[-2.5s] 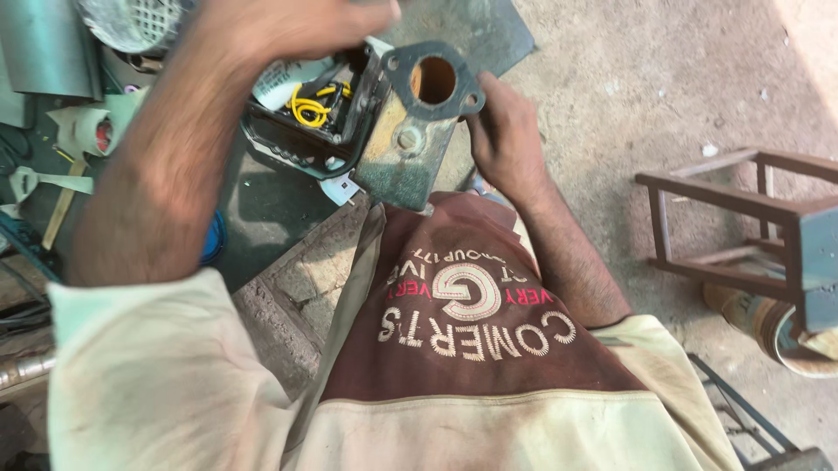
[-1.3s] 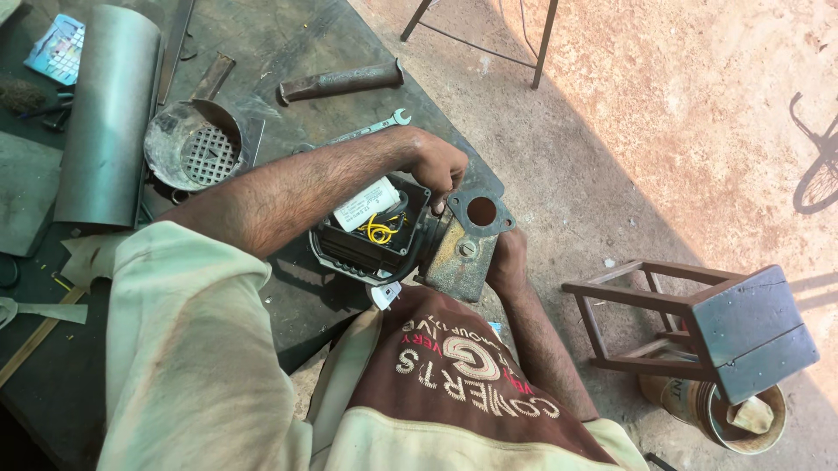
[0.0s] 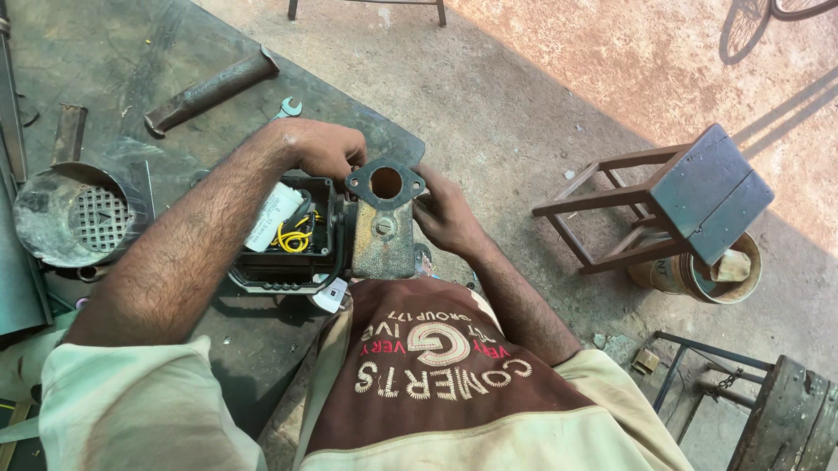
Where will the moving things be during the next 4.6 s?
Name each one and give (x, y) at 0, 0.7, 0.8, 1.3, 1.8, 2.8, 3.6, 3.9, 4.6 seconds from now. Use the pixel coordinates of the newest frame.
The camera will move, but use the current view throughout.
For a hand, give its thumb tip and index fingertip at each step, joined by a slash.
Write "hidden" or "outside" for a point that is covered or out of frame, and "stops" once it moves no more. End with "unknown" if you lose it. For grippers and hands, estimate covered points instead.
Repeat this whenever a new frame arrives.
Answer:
water pump with open wiring box: (338, 229) (341, 233) (349, 233) (357, 240) (384, 228) stops
long steel bolt: hidden hidden (433, 196) (451, 204) (499, 214) (477, 289) (451, 301) (453, 296) (470, 305)
left hand: (357, 195)/(348, 188) (361, 203)/(353, 194) (369, 202)/(361, 195) (380, 205)/(369, 194) (362, 310)/(356, 293) (492, 305)/(487, 293) (462, 302)/(466, 296) (462, 297)/(468, 293) (468, 294)/(466, 300)
right hand: (411, 200)/(403, 172) (412, 206)/(406, 178) (417, 204)/(412, 174) (427, 202)/(426, 197) (507, 214)/(504, 211) (489, 287)/(490, 280) (467, 299)/(471, 287) (469, 298)/(474, 282) (484, 312)/(484, 298)

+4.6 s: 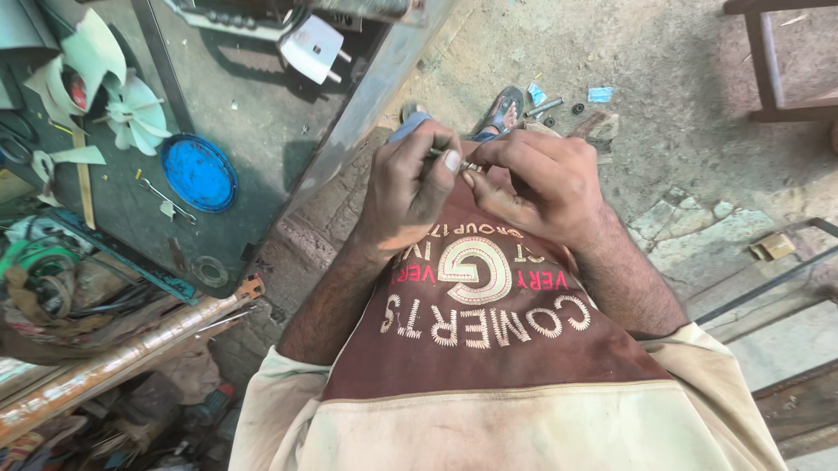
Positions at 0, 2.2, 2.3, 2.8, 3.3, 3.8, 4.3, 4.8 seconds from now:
left hand: (455, 148)/(457, 151) (273, 95)/(275, 108) (266, 91)/(259, 102) (257, 76)/(249, 84) (526, 105)/(509, 110) (588, 80)/(574, 81) unknown

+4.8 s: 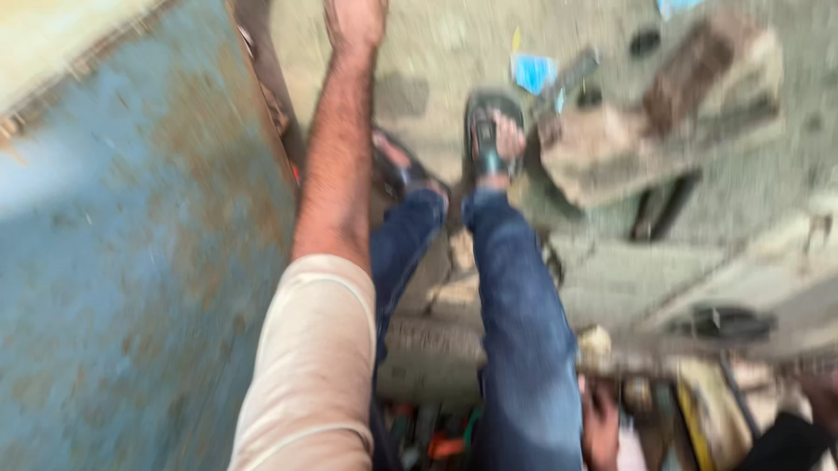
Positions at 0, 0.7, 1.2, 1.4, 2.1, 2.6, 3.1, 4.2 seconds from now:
left hand: (430, 8)/(429, 6) (494, 365)/(504, 355) outside outside (12, 433)/(0, 415) (6, 434)/(3, 419) outside outside
right hand: (579, 350)/(580, 376) (530, 445)/(535, 431) outside outside outside outside outside outside

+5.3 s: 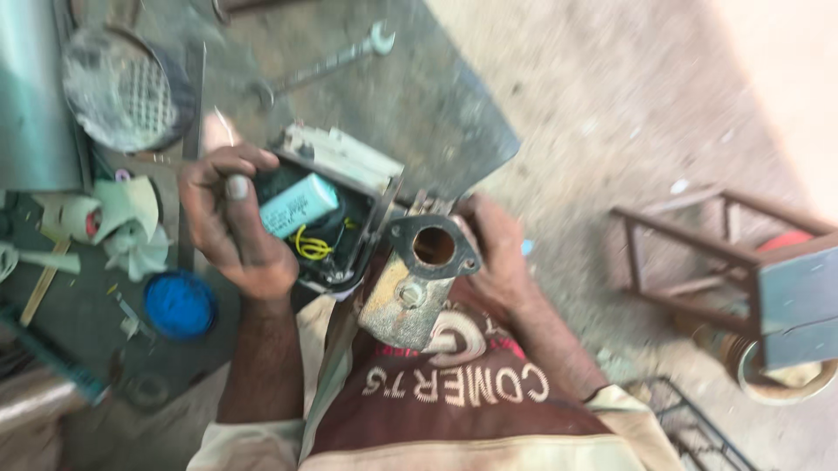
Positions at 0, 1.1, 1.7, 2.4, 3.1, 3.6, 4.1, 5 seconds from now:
water pump with open wiring box: (367, 242) (390, 231) (387, 221) (375, 221) (351, 204) (345, 189) (385, 180) (390, 176)
small dark open-ended spanner: hidden hidden hidden hidden hidden (469, 251) (447, 244) (445, 229)
left hand: (240, 178)/(251, 172) (260, 181)/(274, 177) (277, 167)/(288, 162) (323, 134)/(320, 125) (309, 107)/(309, 112) (292, 100)/(297, 105) (341, 90)/(332, 86) (334, 96)/(325, 93)
right hand: (459, 219)/(463, 221) (467, 215)/(461, 208) (474, 201)/(459, 205) (464, 203)/(452, 196) (445, 196)/(445, 189) (448, 171)/(451, 204) (437, 241)/(443, 219) (468, 171)/(462, 163)

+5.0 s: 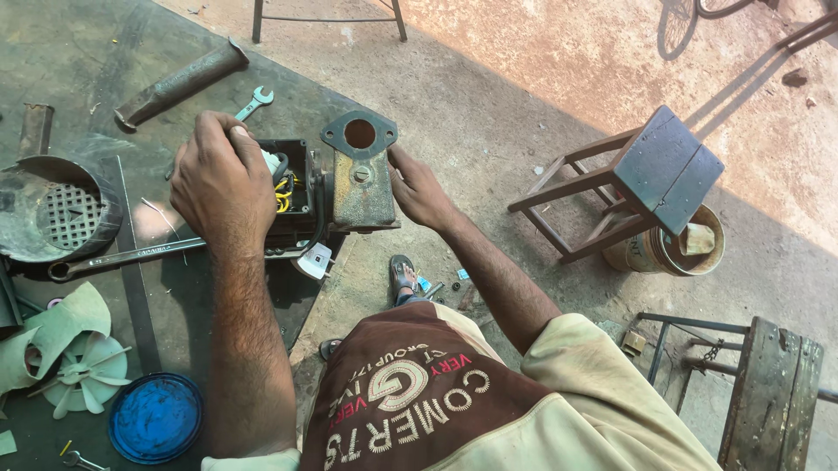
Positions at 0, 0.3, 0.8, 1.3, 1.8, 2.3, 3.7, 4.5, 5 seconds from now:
small dark open-ended spanner: (390, 225) (397, 225) (406, 216) (406, 217) (406, 218) (406, 220) (381, 225) (427, 245) (425, 236)
right hand: (385, 167)/(379, 166) (369, 177)/(369, 152) (381, 154)/(373, 178) (372, 184)/(373, 165) (375, 164)/(374, 164) (376, 158)/(380, 187) (383, 219)/(389, 231) (394, 193)/(391, 205) (383, 172)/(377, 153)

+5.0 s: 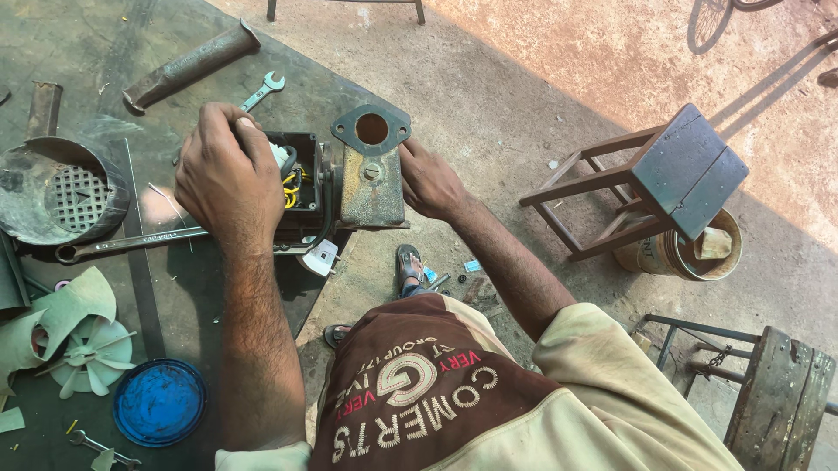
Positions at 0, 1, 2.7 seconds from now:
water pump with open wiring box: (325, 183) (338, 184) (365, 160)
small dark open-ended spanner: (430, 235) (426, 216) (411, 201)
left hand: (244, 122)/(238, 122) (253, 120)/(248, 124) (290, 121)/(272, 129)
right hand: (390, 168)/(385, 148) (408, 133)/(400, 155) (447, 227)/(458, 206)

